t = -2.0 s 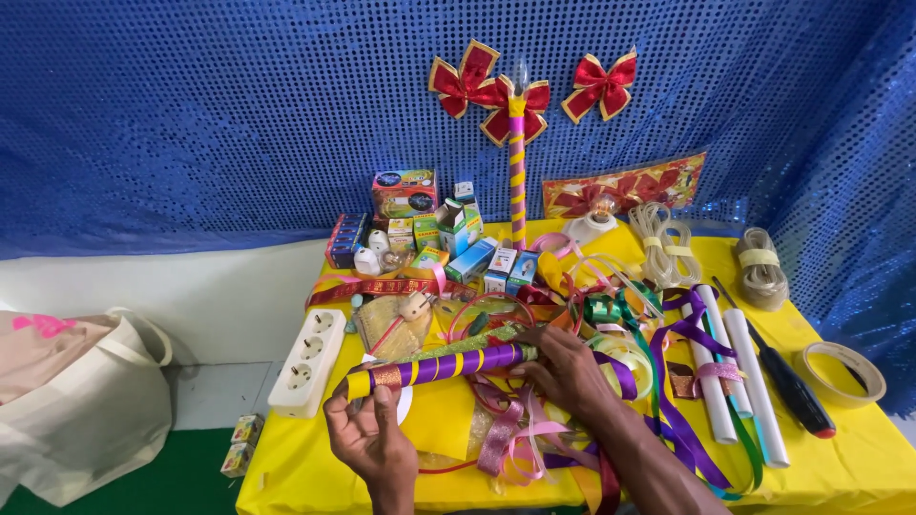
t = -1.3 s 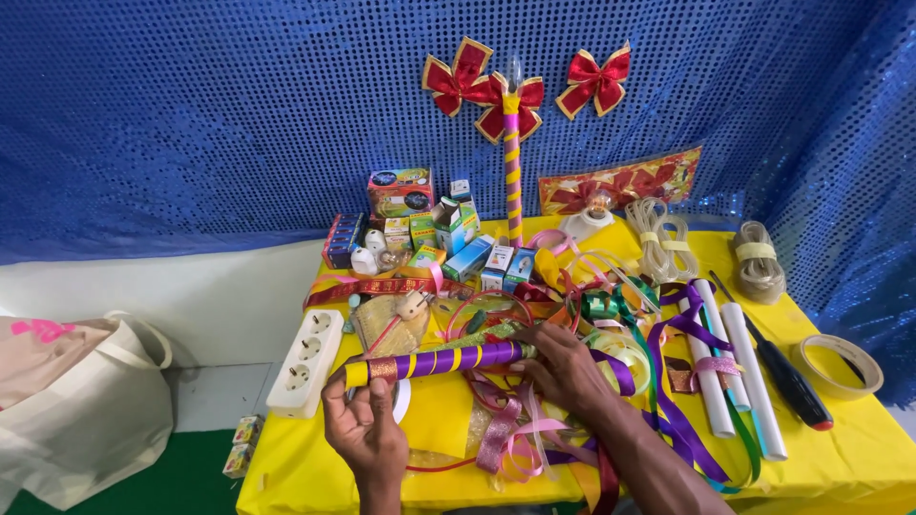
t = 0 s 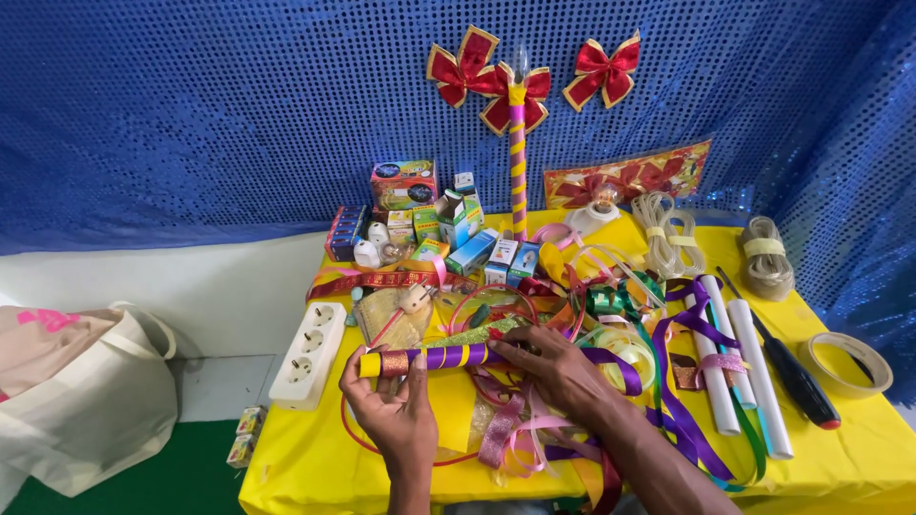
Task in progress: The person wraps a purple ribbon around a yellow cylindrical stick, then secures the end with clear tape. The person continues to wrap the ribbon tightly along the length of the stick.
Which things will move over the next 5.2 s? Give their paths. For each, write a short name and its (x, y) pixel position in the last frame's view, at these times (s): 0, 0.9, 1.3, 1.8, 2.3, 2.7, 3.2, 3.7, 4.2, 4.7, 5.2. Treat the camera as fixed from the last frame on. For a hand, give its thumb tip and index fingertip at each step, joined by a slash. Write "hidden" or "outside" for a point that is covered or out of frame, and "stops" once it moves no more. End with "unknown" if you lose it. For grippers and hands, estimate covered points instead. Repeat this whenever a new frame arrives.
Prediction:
purple and yellow ribbon-wrapped stick: (447, 356) (448, 347) (459, 332) (460, 332) (461, 338) (460, 338) (462, 326) (470, 343) (471, 384) (477, 390) (475, 391)
left hand: (421, 363)/(367, 350) (420, 352)/(361, 336) (450, 342)/(427, 323) (483, 342)/(434, 322) (481, 344)/(431, 326) (480, 344)/(434, 330) (457, 338)/(431, 321) (453, 391)/(402, 360) (409, 426)/(400, 401) (422, 436)/(412, 415) (418, 435)/(412, 414)
right hand: (516, 366)/(493, 342) (523, 353)/(516, 327) (524, 352)/(525, 320) (521, 349)/(511, 322) (524, 350)/(515, 326) (523, 351)/(512, 330) (522, 348)/(512, 318) (513, 350)/(492, 322) (478, 404)/(469, 372) (439, 425)/(434, 412) (423, 392)/(422, 397)

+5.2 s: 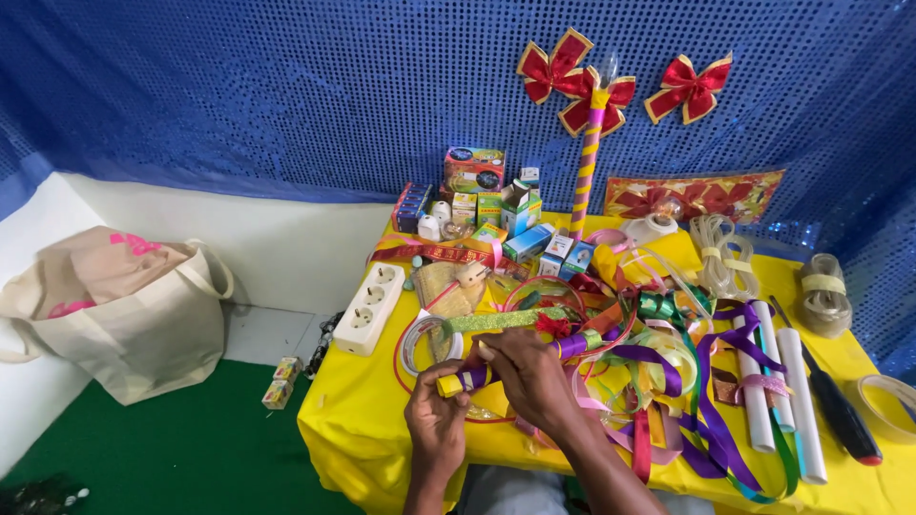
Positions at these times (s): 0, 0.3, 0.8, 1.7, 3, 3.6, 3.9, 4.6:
left hand: (465, 392)/(459, 374) (463, 393)/(459, 375) (469, 394)/(461, 374) (476, 399)/(465, 377) (473, 398)/(466, 377) (475, 402)/(467, 380) (480, 402)/(467, 382) (483, 402)/(469, 381)
right hand: (481, 350)/(477, 356) (482, 335)/(481, 316) (485, 398)/(491, 379) (492, 394)/(491, 390) (497, 399)/(493, 399) (489, 407)/(483, 397) (483, 403)/(485, 400) (488, 391)/(494, 391)

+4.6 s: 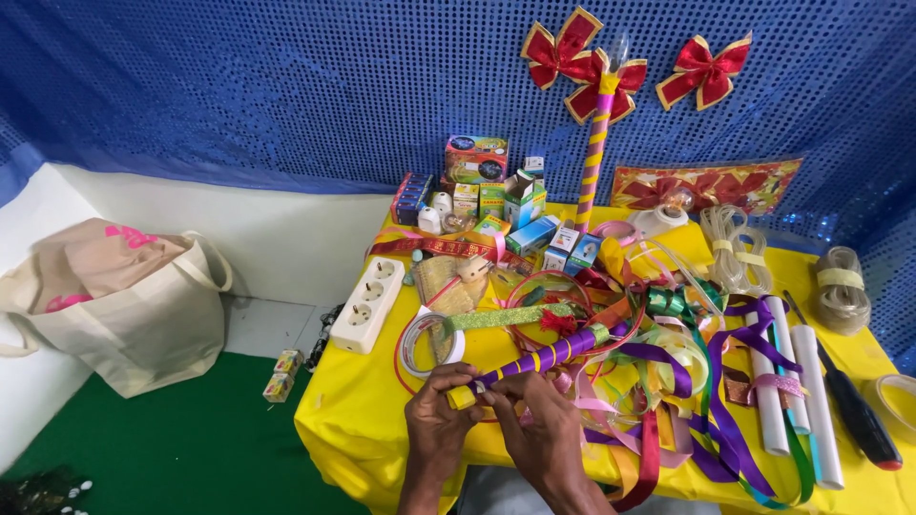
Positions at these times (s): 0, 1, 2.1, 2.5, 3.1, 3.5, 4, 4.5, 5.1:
purple and yellow ribbon-wrapped stick: (531, 365) (530, 361) (531, 361) (528, 361) (528, 360) (529, 357) (527, 356) (522, 317) (611, 330)
left hand: (484, 404)/(470, 382) (478, 395)/(469, 377) (482, 405)/(473, 379) (481, 399)/(472, 375) (478, 398)/(469, 371) (474, 392)/(463, 368) (466, 390)/(459, 369) (460, 338)/(450, 320) (557, 331)/(559, 312)
right hand: (490, 394)/(497, 393) (495, 400)/(487, 385) (487, 398)/(486, 379) (496, 399)/(484, 380) (486, 399)/(480, 383) (484, 392)/(484, 373) (478, 386)/(472, 385) (517, 331)/(512, 305) (611, 345)/(609, 318)

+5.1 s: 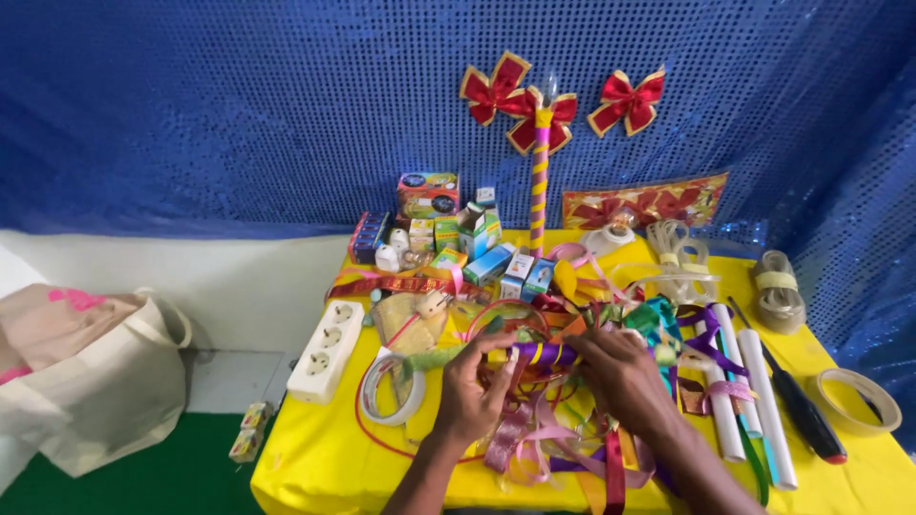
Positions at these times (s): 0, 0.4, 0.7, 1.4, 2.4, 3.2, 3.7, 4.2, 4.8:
purple and yellow ribbon-wrapped stick: (565, 353) (571, 369) (568, 371) (576, 372) (573, 374) stops
left hand: (510, 361)/(512, 341) (507, 373)/(512, 355) (504, 373)/(502, 355) (513, 376)/(509, 353) (514, 377)/(513, 374) (508, 373)/(514, 358) (505, 373)/(511, 356) (514, 377)/(514, 357) (506, 371)/(503, 348)
right hand: (569, 367)/(564, 341) (536, 377)/(533, 349) (531, 372)/(522, 354) (527, 369)/(523, 364) (530, 371)/(526, 369) (523, 382)/(521, 369) (519, 393)/(513, 376) (526, 385)/(524, 379) (521, 381)/(526, 353)

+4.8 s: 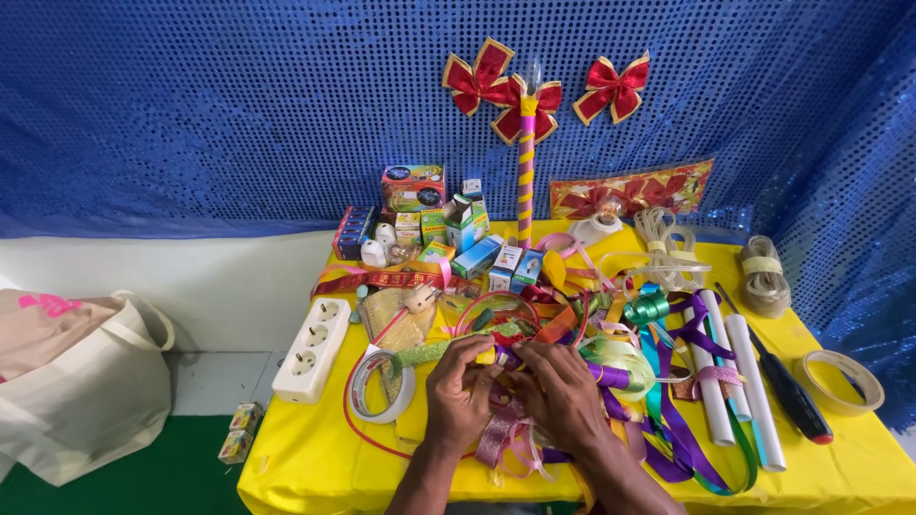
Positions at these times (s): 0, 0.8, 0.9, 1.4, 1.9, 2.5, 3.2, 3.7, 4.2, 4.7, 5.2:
left hand: (495, 365)/(491, 343) (497, 366)/(490, 341) (500, 367)/(491, 340) (501, 369)/(486, 341) (509, 378)/(500, 349) (506, 377)/(502, 357) (507, 377)/(505, 360) (506, 376)/(504, 355) (510, 378)/(503, 353) (510, 375)/(501, 348) (507, 377)/(490, 341)
right hand: (511, 375)/(515, 347) (516, 379)/(507, 350) (518, 381)/(511, 351) (508, 381)/(511, 347) (529, 372)/(519, 351) (524, 377)/(519, 357) (511, 385)/(508, 367) (516, 383)/(509, 369) (516, 382)/(510, 363) (522, 380)/(512, 357) (520, 377)/(512, 355)

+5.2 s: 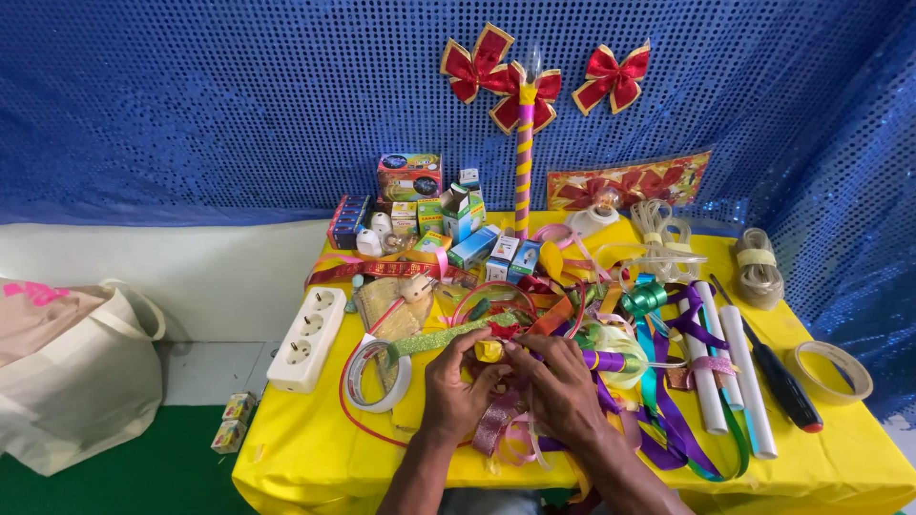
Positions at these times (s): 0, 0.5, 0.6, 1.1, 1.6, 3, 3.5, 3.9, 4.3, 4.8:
left hand: (505, 366)/(488, 331) (491, 360)/(467, 357) (498, 363)/(468, 353) (507, 367)/(480, 334) (490, 360)/(484, 328) (490, 361)/(498, 341) (491, 367)/(496, 357) (483, 356)/(489, 355) (484, 362)/(492, 357) (502, 369)/(496, 355)
right hand: (517, 367)/(510, 345) (509, 371)/(514, 348) (512, 369)/(515, 347) (517, 367)/(511, 347) (506, 376)/(505, 351) (517, 366)/(519, 357) (503, 374)/(509, 365) (501, 374)/(505, 361) (506, 372)/(508, 359) (521, 363)/(519, 355)

